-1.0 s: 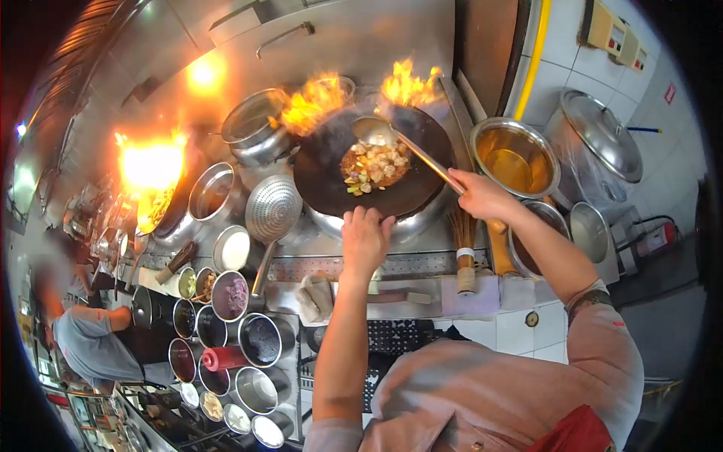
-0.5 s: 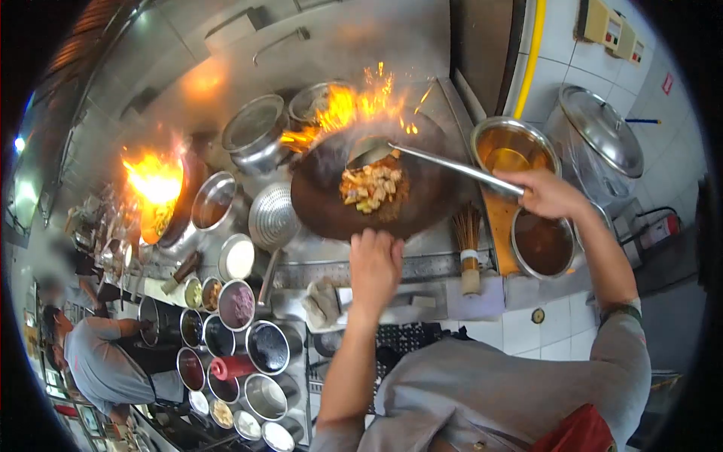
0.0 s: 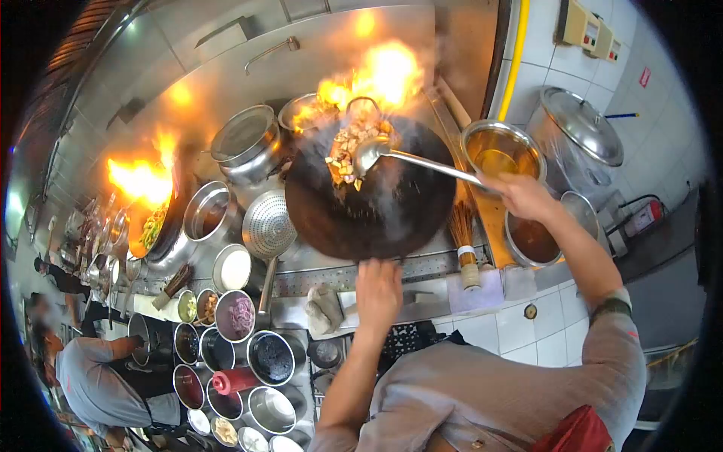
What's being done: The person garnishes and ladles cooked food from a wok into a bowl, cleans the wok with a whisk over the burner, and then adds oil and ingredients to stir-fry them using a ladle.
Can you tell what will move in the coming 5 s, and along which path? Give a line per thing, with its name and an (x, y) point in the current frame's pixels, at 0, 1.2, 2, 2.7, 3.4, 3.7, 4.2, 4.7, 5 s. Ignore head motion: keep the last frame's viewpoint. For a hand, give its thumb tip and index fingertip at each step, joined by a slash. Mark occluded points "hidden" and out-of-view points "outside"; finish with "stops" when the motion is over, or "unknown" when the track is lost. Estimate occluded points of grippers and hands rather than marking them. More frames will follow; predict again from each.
large black wok: (371, 189) (370, 189) (368, 172) (368, 172) (374, 173) (375, 189) (375, 178) stops
long-handled metal ladle: (429, 164) (437, 180) (542, 212) (421, 172) (447, 183) (442, 178) (450, 189) (452, 198) (448, 196)
grey cloth: (323, 308) (323, 308) (322, 307) (347, 278) (393, 241) (393, 278) (397, 239) (391, 262) (397, 263)
left hand: (399, 266)/(393, 267) (395, 273)/(387, 270) (319, 308)/(304, 303) (324, 262)/(341, 257) (383, 230)/(395, 227) (378, 253)/(392, 245) (382, 226)/(396, 225) (378, 235)/(392, 234) (386, 239)/(391, 232)
right hand: (510, 198)/(485, 180) (516, 212)/(487, 193) (559, 261)/(556, 230) (445, 214)/(441, 188) (513, 207)/(492, 187) (514, 212)/(496, 189) (520, 208)/(497, 192) (534, 221)/(510, 198) (525, 217)/(499, 197)

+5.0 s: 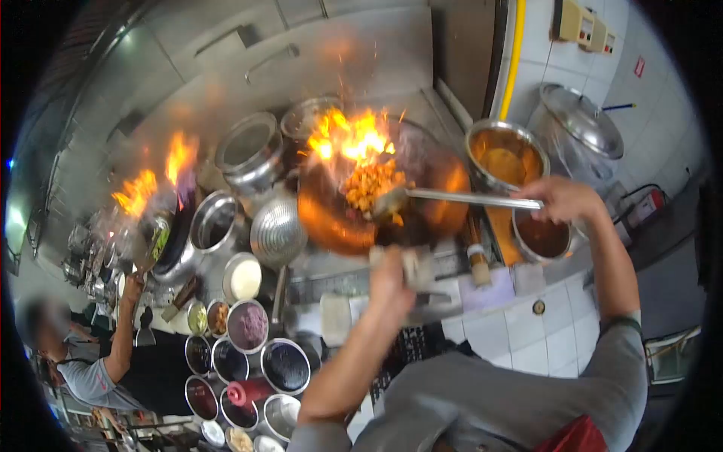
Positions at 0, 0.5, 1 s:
long-handled metal ladle: (459, 198) (452, 191) (470, 175)
grey cloth: (411, 266) (398, 255) (404, 250)
right hand: (533, 214)/(507, 196) (521, 210)/(500, 190) (517, 225)/(503, 202)

